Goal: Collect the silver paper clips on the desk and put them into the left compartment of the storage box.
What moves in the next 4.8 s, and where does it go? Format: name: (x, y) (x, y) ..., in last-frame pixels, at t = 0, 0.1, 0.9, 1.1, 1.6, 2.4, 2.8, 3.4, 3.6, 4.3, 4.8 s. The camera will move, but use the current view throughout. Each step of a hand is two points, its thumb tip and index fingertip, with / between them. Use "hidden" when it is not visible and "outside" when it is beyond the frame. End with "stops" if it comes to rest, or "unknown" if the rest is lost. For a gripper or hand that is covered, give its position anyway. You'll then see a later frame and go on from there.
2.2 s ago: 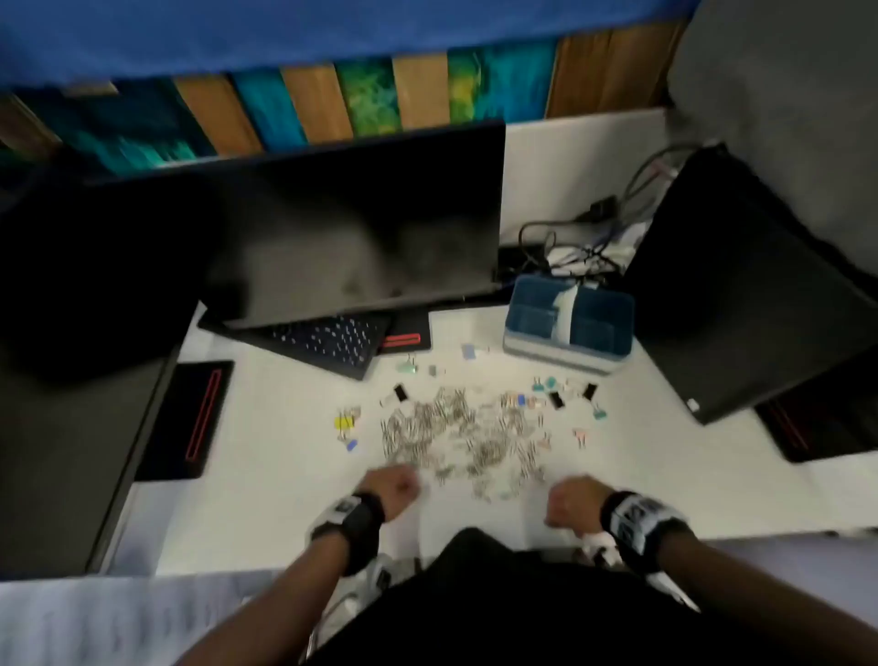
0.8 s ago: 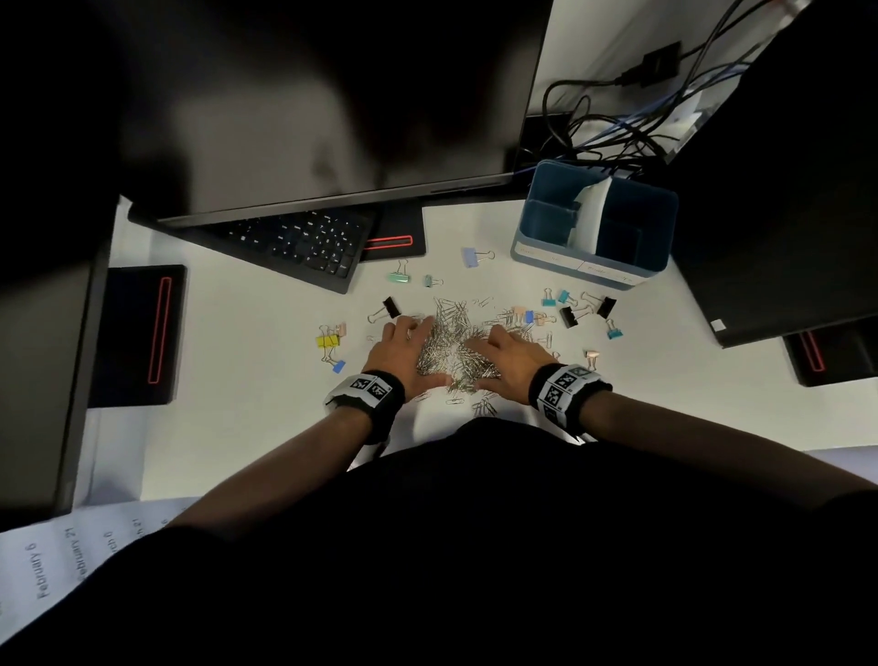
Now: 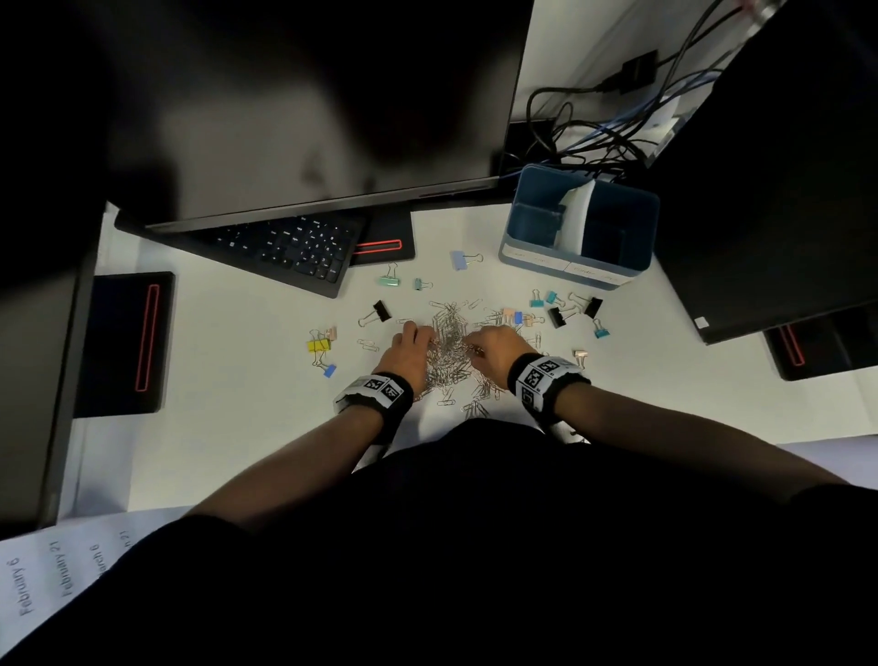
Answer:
pile of silver paper clips: (450, 354) (448, 356) (474, 361) (474, 361) (474, 361) (479, 355) (481, 371) (505, 372) (510, 367) (506, 375) (492, 373)
bunch of silver paper clips: hidden (478, 344) (498, 304) (521, 253) (556, 191) (536, 223) stops
left hand: (404, 366)/(429, 337) (401, 369)/(425, 336) (421, 306)/(428, 296) (458, 262)/(466, 252) (551, 180)/(547, 175) (435, 356)/(450, 324) (456, 336)/(472, 296) (485, 361)/(502, 328) (481, 358)/(510, 319) (493, 363)/(517, 325) (444, 358)/(479, 327)
right hand: (474, 352)/(470, 350) (473, 347)/(468, 339) (491, 315)/(495, 306) (517, 268)/(522, 261) (569, 195)/(568, 194) (523, 342)/(499, 311) (529, 384)/(493, 353) (545, 384)/(527, 355) (549, 385)/(534, 338) (524, 385)/(519, 373) (567, 356)/(567, 342)

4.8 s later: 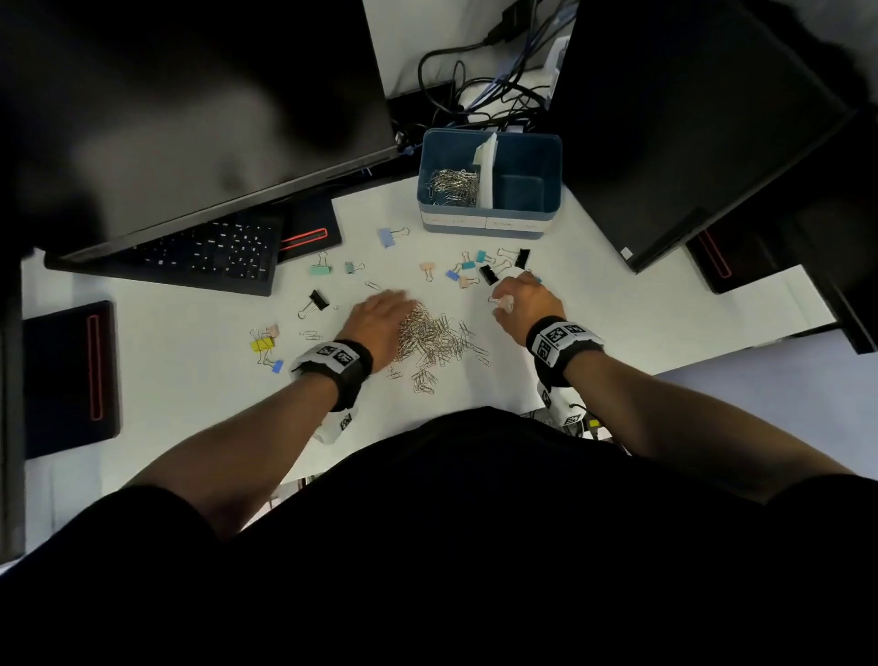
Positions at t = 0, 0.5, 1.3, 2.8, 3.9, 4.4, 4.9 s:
pile of silver paper clips: (434, 339) (426, 338) (391, 341) (385, 341) (388, 324) (388, 324) (398, 335)
bunch of silver paper clips: hidden hidden hidden hidden hidden (402, 312) (406, 276)
left hand: (382, 333)/(411, 297) (380, 348)/(400, 308) (345, 349)/(351, 299) (356, 376)/(357, 360) (361, 348)/(382, 313) (347, 345)/(361, 312) (344, 310)/(342, 299)
right hand: (498, 308)/(497, 296) (467, 343)/(458, 324) (427, 338)/(404, 305) (412, 378)/(400, 304) (403, 327)/(403, 313) (408, 313)/(409, 306) (402, 281)/(410, 282)

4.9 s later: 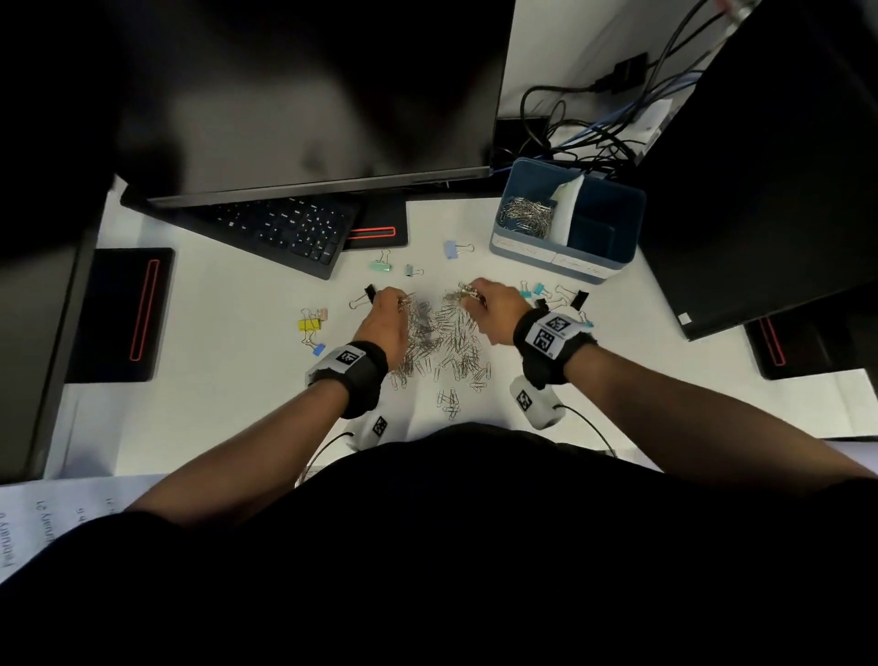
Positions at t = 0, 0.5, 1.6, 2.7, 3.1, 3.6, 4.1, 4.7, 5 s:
pile of silver paper clips: (446, 346) (446, 346) (446, 346) (460, 366) (439, 363) (437, 363) (434, 362) (439, 340) (444, 333)
bunch of silver paper clips: (469, 293) (526, 202) (530, 193) hidden hidden hidden hidden hidden hidden
left hand: (401, 311)/(401, 300) (439, 263)/(434, 264) (510, 193)/(517, 195) (422, 352)/(444, 312) (377, 359)/(384, 321) (435, 389)/(418, 339) (437, 392)/(422, 341) (439, 353)/(431, 339) (428, 343)/(424, 328)
right hand: (466, 296)/(471, 299) (526, 197)/(536, 196) (547, 201)/(538, 190) (505, 387)/(497, 356) (468, 394)/(465, 338) (444, 385)/(457, 324) (446, 375)/(447, 332) (460, 355)/(446, 333) (470, 346)/(460, 332)

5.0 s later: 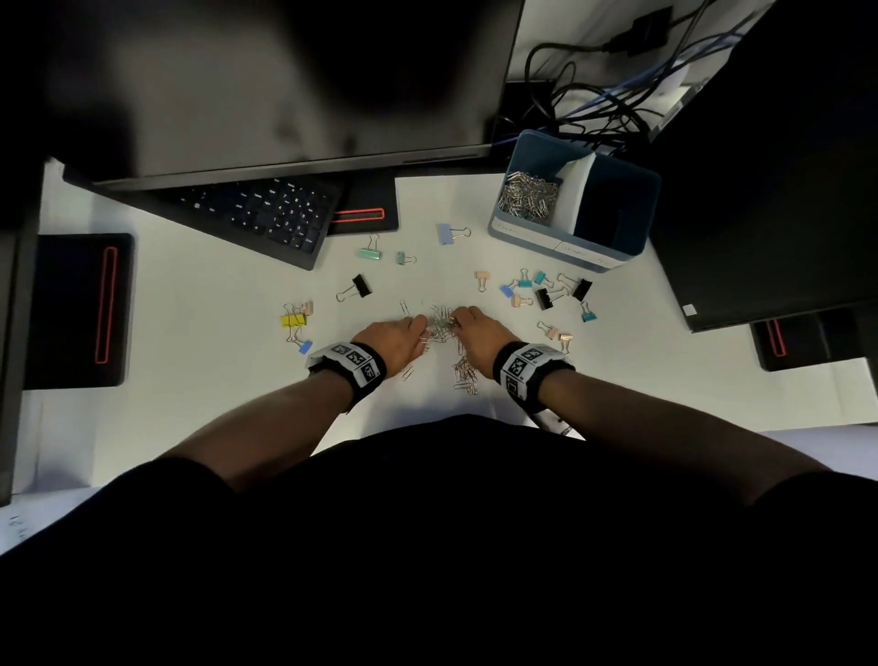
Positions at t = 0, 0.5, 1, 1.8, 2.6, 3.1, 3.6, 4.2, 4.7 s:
pile of silver paper clips: (440, 330) (440, 346) (440, 346) (440, 346) (440, 359) (441, 362) (441, 364) (438, 335) (444, 336)
bunch of silver paper clips: (451, 323) (495, 263) (558, 169) hidden hidden hidden hidden hidden hidden
left hand: (423, 340)/(418, 322) (445, 261)/(432, 261) (541, 149)/(522, 154) (513, 183)/(516, 185) (398, 354)/(408, 324) (412, 363)/(426, 333) (435, 399)/(419, 327) (429, 345)/(423, 330) (415, 344)/(421, 330)
right hand: (468, 341)/(457, 325) (500, 269)/(502, 269) (558, 185)/(553, 195) (551, 184)/(552, 188) (492, 349)/(459, 312) (473, 361)/(438, 332) (462, 390)/(455, 318) (455, 345)/(444, 322) (473, 330)/(463, 319)

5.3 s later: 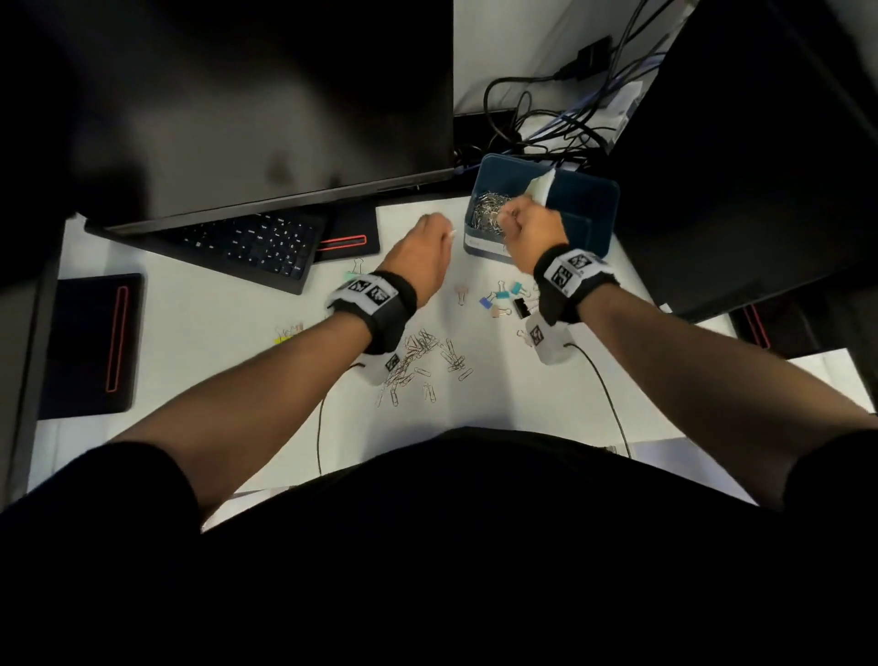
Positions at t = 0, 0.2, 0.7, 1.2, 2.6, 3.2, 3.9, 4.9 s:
pile of silver paper clips: (418, 360) (418, 360) (418, 360) (418, 360) (431, 382) (422, 360) stops
left hand: (445, 233)/(445, 238) (491, 186)/(491, 186) (462, 217)/(466, 216) (375, 350)/(378, 320) (415, 399)/(413, 346) (411, 360)/(410, 351) (395, 324)/(396, 323) (474, 209)/(481, 208)
right hand: (507, 212)/(503, 216) (526, 189)/(522, 194) (525, 204)/(522, 196) (489, 244)/(477, 239) (449, 390)/(437, 352) (436, 362)/(433, 351) (451, 323)/(453, 328) (502, 204)/(507, 211)

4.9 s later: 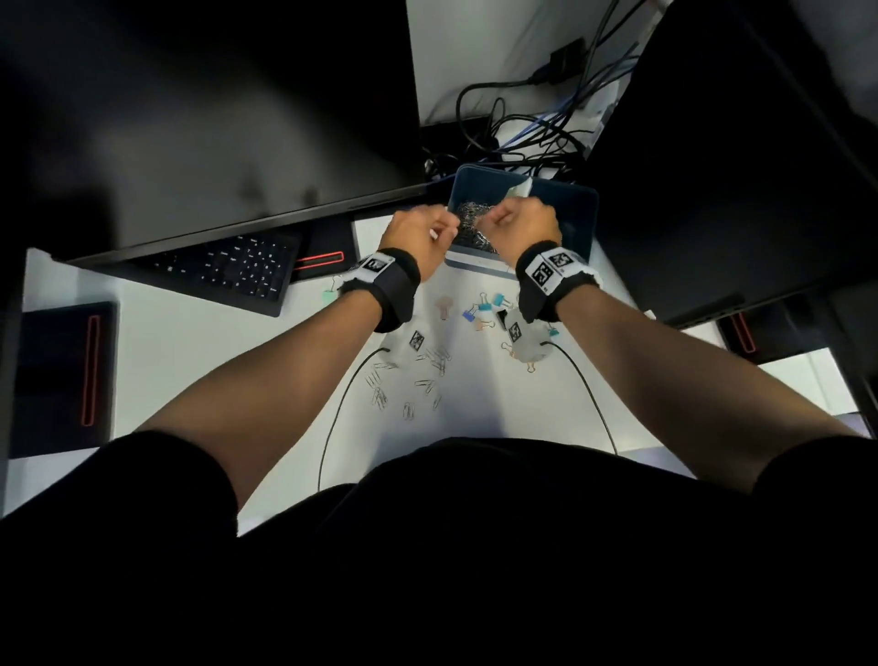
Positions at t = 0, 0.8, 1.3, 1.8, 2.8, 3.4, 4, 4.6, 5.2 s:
left hand: (449, 226)/(457, 224) (383, 385)/(381, 355) (385, 395)/(414, 364) (419, 420)/(406, 376) (396, 385)/(392, 381) (381, 356)/(378, 354) (413, 296)/(422, 289) (450, 222)/(457, 222) (360, 397)/(391, 365)
right hand: (478, 219)/(483, 226) (459, 370)/(435, 345) (456, 401)/(431, 373) (430, 397)/(424, 385) (419, 377)/(420, 375) (441, 354)/(443, 354) (470, 277)/(466, 273) (496, 215)/(492, 221) (429, 382)/(421, 359)

